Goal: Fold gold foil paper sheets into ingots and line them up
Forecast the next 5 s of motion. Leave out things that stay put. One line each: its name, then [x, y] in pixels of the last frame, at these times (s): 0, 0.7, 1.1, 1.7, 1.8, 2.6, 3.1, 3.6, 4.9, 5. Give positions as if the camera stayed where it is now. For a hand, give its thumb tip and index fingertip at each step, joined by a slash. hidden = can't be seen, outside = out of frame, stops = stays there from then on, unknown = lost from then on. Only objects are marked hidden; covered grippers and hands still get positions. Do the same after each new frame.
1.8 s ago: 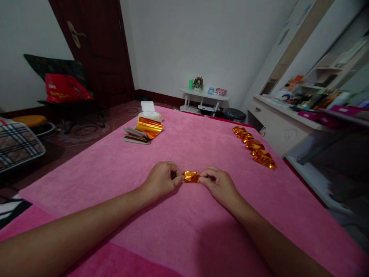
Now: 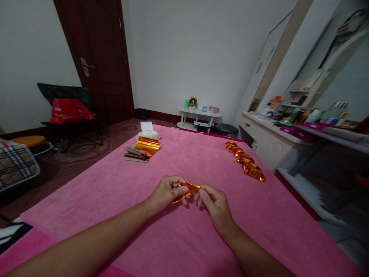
folded gold foil ingot: [189, 191] [188, 194] [186, 194] [188, 194] [189, 201] [193, 195] [187, 185] stops
left hand: [192, 189]/[189, 191] [191, 193]/[190, 199] [191, 193]/[190, 198] [188, 189]/[186, 191] [188, 191]/[188, 197] [190, 193]/[190, 191] [186, 184]/[184, 191] [192, 197]/[193, 202] [186, 190]/[190, 182] [184, 190]/[190, 182]
right hand: [199, 190]/[196, 200] [199, 195]/[196, 193] [196, 194]/[197, 197] [193, 196]/[198, 204] [191, 197]/[196, 207] [192, 193]/[195, 205] [195, 192]/[196, 200] [191, 196]/[196, 207] [195, 191]/[192, 190] [195, 192]/[190, 190]

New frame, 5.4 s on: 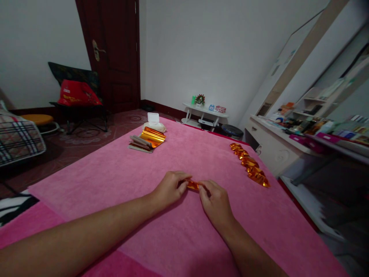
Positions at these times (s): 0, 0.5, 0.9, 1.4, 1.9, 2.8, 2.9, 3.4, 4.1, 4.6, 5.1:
left hand: [186, 183]/[196, 181] [184, 182]/[180, 186] [186, 183]/[180, 188] [190, 181]/[182, 189] [190, 181]/[181, 191] [191, 178]/[186, 192] [191, 177]/[188, 192] [191, 177]/[183, 192] [192, 176]/[191, 192] [190, 172]/[189, 185] [198, 189]/[200, 185]
right hand: [202, 187]/[196, 187] [204, 185]/[202, 189] [204, 187]/[203, 193] [201, 189]/[204, 200] [201, 191]/[208, 201] [202, 187]/[204, 202] [202, 186]/[203, 201] [200, 186]/[202, 198] stops

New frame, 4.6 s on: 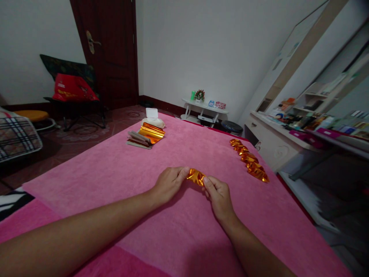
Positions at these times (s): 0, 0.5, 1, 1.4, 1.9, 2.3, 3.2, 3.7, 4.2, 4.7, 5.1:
left hand: [190, 168]/[189, 180] [198, 185]/[200, 181] [198, 184]/[198, 176] [196, 174]/[198, 168] [196, 175]/[199, 179] [192, 171]/[196, 180] [193, 179]/[185, 184] [193, 176]/[187, 183] [195, 177]/[191, 190] [196, 172]/[203, 188] [193, 168]/[202, 188]
right hand: [205, 178]/[204, 192] [205, 178]/[204, 192] [203, 177]/[202, 182] [204, 179]/[202, 179] [203, 179]/[200, 183] [201, 181]/[201, 189] [202, 181]/[202, 186] [201, 182]/[200, 194] stops

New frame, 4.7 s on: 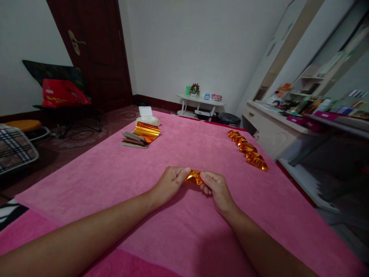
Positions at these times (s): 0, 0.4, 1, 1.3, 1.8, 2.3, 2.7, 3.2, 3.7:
folded gold foil ingot: [194, 177] [192, 176] [205, 168] [197, 168] [195, 171] [259, 163] [262, 166] [267, 171] [267, 171]
left hand: [192, 168]/[201, 183] [189, 163]/[200, 183] [200, 178]/[200, 178] [200, 178]/[201, 183] [188, 170]/[189, 157] [195, 173]/[193, 163] [196, 175]/[195, 164] [195, 176]/[195, 166] [190, 179]/[196, 180]
right hand: [201, 174]/[201, 189] [201, 173]/[200, 190] [211, 169]/[218, 183] [202, 170]/[204, 185] [205, 171]/[203, 173] [268, 164]/[264, 162] [274, 169]/[270, 166] [285, 167]/[281, 157] [202, 175]/[199, 171]

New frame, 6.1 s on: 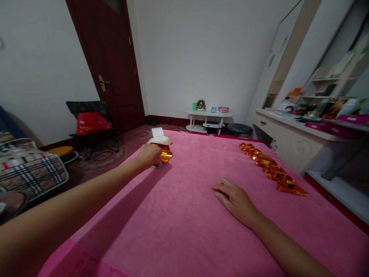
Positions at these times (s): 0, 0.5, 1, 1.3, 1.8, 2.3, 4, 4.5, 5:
gold foil sheet with grey back: hidden [202, 154] [219, 202] [214, 209] [223, 209] [219, 218] [214, 198] [208, 183] [208, 175]
right hand: [218, 192]/[212, 191] [217, 193]/[212, 190] [226, 181]/[225, 175] [215, 188]/[216, 178] [214, 184]/[211, 181] [218, 185]/[212, 185] [215, 194]/[221, 189] [213, 177]/[213, 177] [218, 174]/[216, 177]

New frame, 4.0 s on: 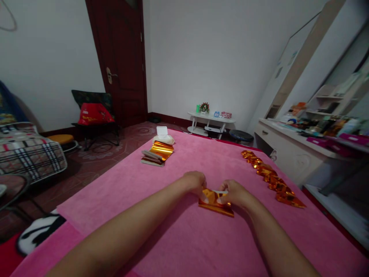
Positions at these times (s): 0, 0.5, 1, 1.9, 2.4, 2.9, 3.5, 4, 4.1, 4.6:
gold foil sheet with grey back: [216, 202] [212, 187] [212, 179] [212, 183] [212, 183] [212, 181] [213, 181] stops
left hand: [206, 203]/[203, 192] [209, 182]/[202, 181] [208, 172]/[206, 174] stops
right hand: [216, 198]/[223, 194] [217, 181]/[215, 182] [222, 178]/[219, 182] [224, 178]/[222, 179] [224, 178]/[222, 179] [224, 178]/[220, 178] [225, 177]/[222, 181] [225, 176]/[223, 178] stops

